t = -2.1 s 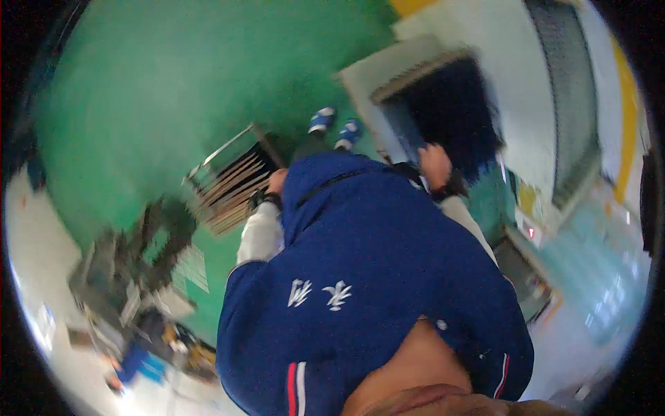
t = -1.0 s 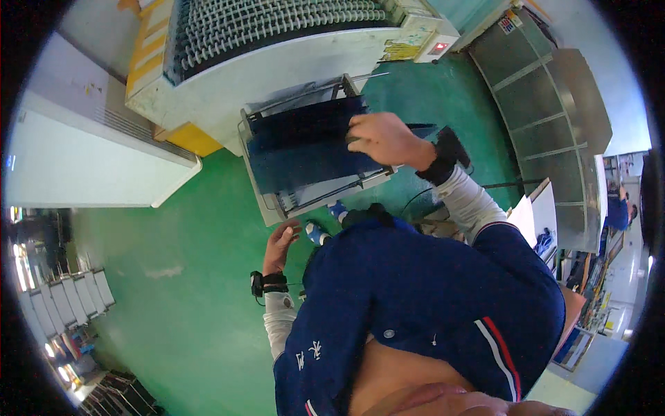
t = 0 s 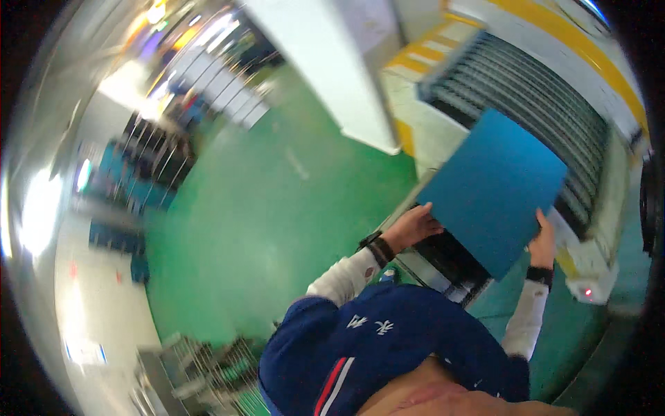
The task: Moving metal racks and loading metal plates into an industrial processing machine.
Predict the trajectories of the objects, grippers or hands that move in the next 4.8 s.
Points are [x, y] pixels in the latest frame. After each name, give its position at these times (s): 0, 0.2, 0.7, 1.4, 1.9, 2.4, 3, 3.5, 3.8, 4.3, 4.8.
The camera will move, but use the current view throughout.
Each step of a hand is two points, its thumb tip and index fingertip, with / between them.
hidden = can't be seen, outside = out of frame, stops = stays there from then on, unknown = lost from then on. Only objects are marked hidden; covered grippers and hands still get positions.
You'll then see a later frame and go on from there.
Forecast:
blue metal plate: [488, 190] [491, 186] [493, 186] [483, 127] [480, 106] [501, 91] stops
blue metal plate: [497, 194] [509, 191] [533, 207] [559, 179] [562, 172] [571, 147] stops
left hand: [428, 204]/[440, 208] [431, 198]/[440, 198] [441, 194]/[446, 192] [430, 137]/[434, 135] [432, 115]/[434, 116] [447, 115]/[444, 108] [478, 127]/[478, 109] [476, 119]/[473, 103] [459, 144]/[462, 131] [424, 247]/[427, 225] [423, 262]/[429, 231]
right hand: [530, 220]/[531, 207] [552, 219]/[551, 208] [538, 276]/[533, 274] [564, 258]/[560, 256] [573, 250]/[569, 250] [570, 231]/[583, 228] [555, 201]/[567, 194] [557, 208]/[571, 203] [560, 241]/[568, 237] [553, 310]/[553, 311] [568, 302]/[567, 305]

